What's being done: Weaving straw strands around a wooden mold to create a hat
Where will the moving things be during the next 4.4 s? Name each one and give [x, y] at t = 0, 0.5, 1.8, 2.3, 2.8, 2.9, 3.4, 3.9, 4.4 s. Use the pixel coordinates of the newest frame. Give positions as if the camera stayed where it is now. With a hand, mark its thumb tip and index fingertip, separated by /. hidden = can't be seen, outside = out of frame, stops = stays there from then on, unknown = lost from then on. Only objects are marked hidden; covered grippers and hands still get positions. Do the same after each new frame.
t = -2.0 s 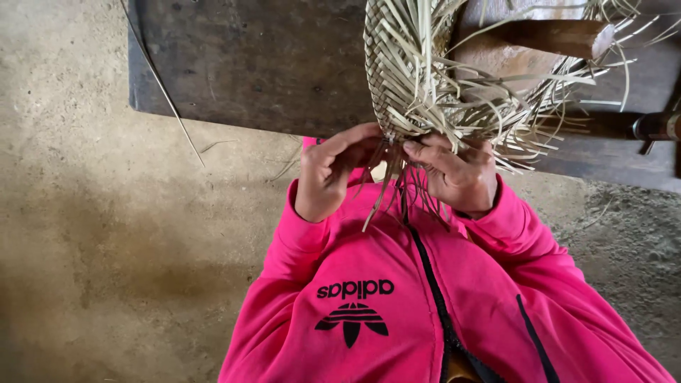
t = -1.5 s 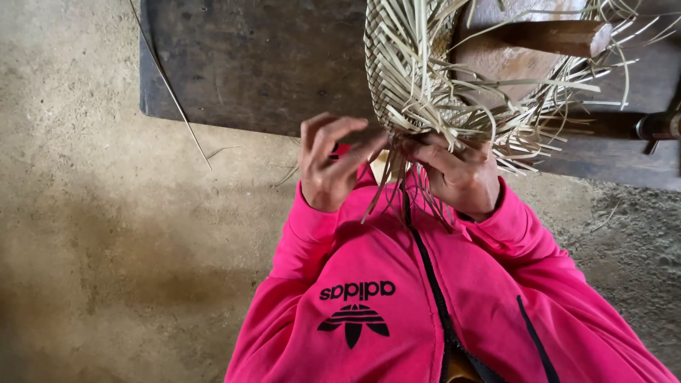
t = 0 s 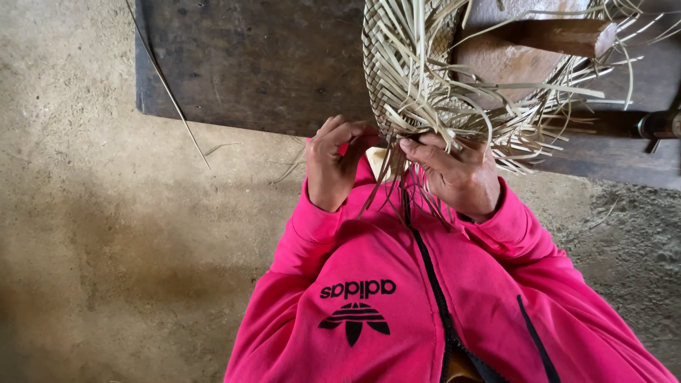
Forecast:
left hand: [377, 134]/[378, 138] [380, 132]/[378, 141] [395, 160]/[349, 104] [382, 141]/[337, 101] [380, 141]/[365, 117] [386, 143]/[373, 118] [396, 143]/[382, 121] [396, 148]/[393, 136] [384, 149]/[384, 137]
right hand: [417, 149]/[407, 146] [416, 152]/[406, 150] [445, 170]/[395, 141] [513, 177]/[462, 154] [451, 192]/[421, 183] [435, 173]/[410, 165] [436, 163]/[408, 154] [432, 151]/[405, 154] [429, 165]/[399, 159]

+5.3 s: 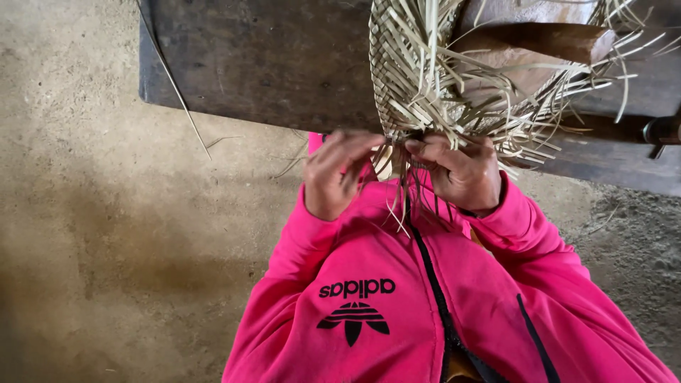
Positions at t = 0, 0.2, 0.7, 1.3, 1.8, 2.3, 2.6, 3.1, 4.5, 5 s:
left hand: [369, 153]/[379, 142] [377, 168]/[385, 166] [379, 141]/[375, 141] [387, 135]/[375, 128] [391, 144]/[372, 101] [384, 154]/[319, 100] [398, 141]/[344, 97] [388, 140]/[333, 99] [393, 139]/[384, 129] [387, 142]/[384, 133]
right hand: [420, 148]/[411, 148] [415, 151]/[406, 150] [412, 149]/[403, 146] [411, 148]/[406, 149] [419, 153]/[403, 148] [416, 160]/[407, 145] [424, 157]/[405, 144] [476, 173]/[452, 165] [437, 147]/[412, 149] [438, 158]/[410, 155]

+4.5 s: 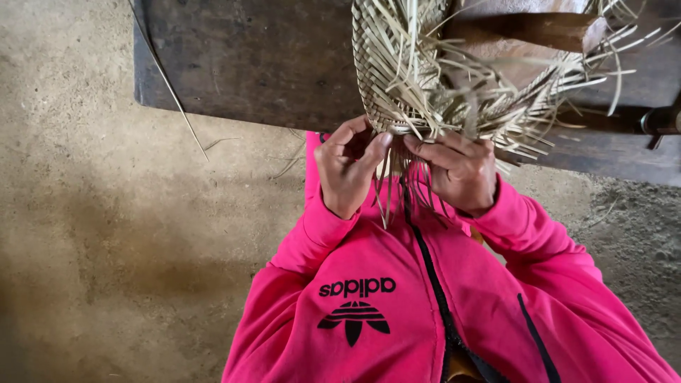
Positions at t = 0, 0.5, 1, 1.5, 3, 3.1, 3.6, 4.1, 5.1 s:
left hand: [390, 136]/[382, 126] [384, 139]/[381, 130] [384, 140]/[387, 130] [364, 147]/[373, 126] [396, 135]/[377, 142] [391, 144]/[377, 142] [379, 137]/[368, 137] [390, 142]/[322, 99] [380, 138]/[360, 111]
right hand: [435, 143]/[410, 145] [436, 154]/[408, 152] [429, 146]/[403, 150] [413, 145]/[406, 145] [418, 148]/[406, 154] [422, 147]/[407, 150] [437, 155]/[402, 144] [447, 166]/[396, 144] [441, 178]/[415, 173]

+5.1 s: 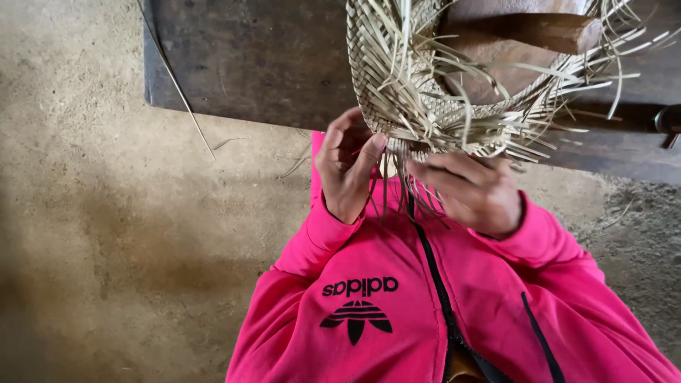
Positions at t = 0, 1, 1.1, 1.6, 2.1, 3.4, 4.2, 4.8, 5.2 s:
left hand: [382, 136]/[362, 110] [390, 142]/[383, 127] [386, 141]/[380, 126] [382, 143]/[379, 137] [375, 148]/[378, 132] [372, 138]/[371, 137] [373, 138]/[358, 114] [380, 139]/[309, 97] [372, 135]/[337, 100]
right hand: [444, 176]/[418, 171] [429, 138]/[399, 144] [431, 143]/[400, 148] [430, 149]/[404, 154] [418, 147]/[405, 151] [403, 151]/[399, 150] [419, 156]/[397, 139] [444, 164]/[414, 147] [568, 182]/[577, 190]

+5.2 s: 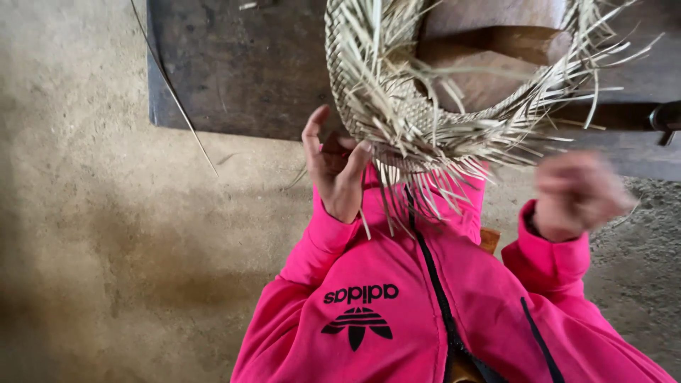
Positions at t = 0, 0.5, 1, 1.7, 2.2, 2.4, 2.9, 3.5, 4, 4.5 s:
woven straw hat: [410, 85] [432, 4] outside [453, 43] [449, 66] [452, 69] [441, 70] [433, 82] [426, 90] [427, 91]
wooden hat mold with handle: [488, 51] [516, 19] [536, 26] [535, 21] [535, 21] [534, 28] [518, 38] [502, 46] stops
left hand: [367, 144]/[332, 112] [378, 153]/[384, 139] [384, 95]/[365, 60] [398, 125]/[385, 88] [383, 87]/[391, 54] [383, 88]/[377, 51] [389, 142]/[384, 122] [397, 150]/[394, 119] [389, 154]/[391, 129] [400, 151]/[390, 127]
right hand: [566, 181]/[575, 188] [523, 33]/[553, 11] [555, 20]/[572, 38] [666, 64]/outside [612, 143]/[659, 113] [578, 19]/[603, 18] [545, 51]/[565, 15] [497, 258]/[508, 277] [431, 172]/[416, 162] [443, 171]/[418, 160]

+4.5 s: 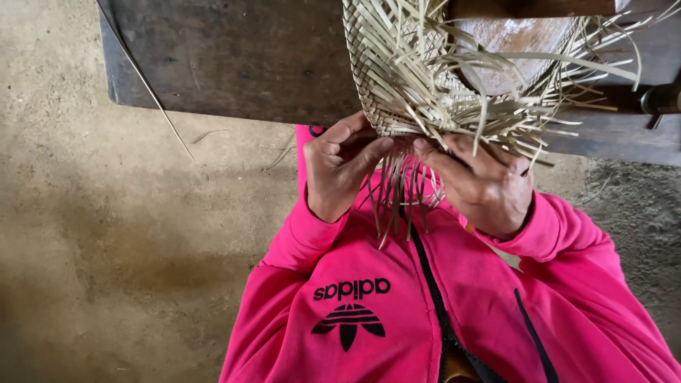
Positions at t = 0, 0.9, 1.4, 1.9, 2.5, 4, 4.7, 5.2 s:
woven straw hat: [428, 70] [425, 52] [425, 57] stops
left hand: [397, 138]/[386, 110] [388, 138]/[378, 109] [382, 139]/[378, 113] [380, 139]/[376, 108] [367, 148]/[364, 141] [358, 159]/[356, 162] [374, 130]/[367, 122] [382, 138]/[334, 84]
right hand: [441, 159]/[416, 147] [435, 149]/[405, 147] [431, 145]/[412, 149] [429, 139]/[406, 143] [418, 140]/[395, 138] [409, 140]/[396, 138] [408, 140]/[397, 138] [409, 146]/[402, 139]

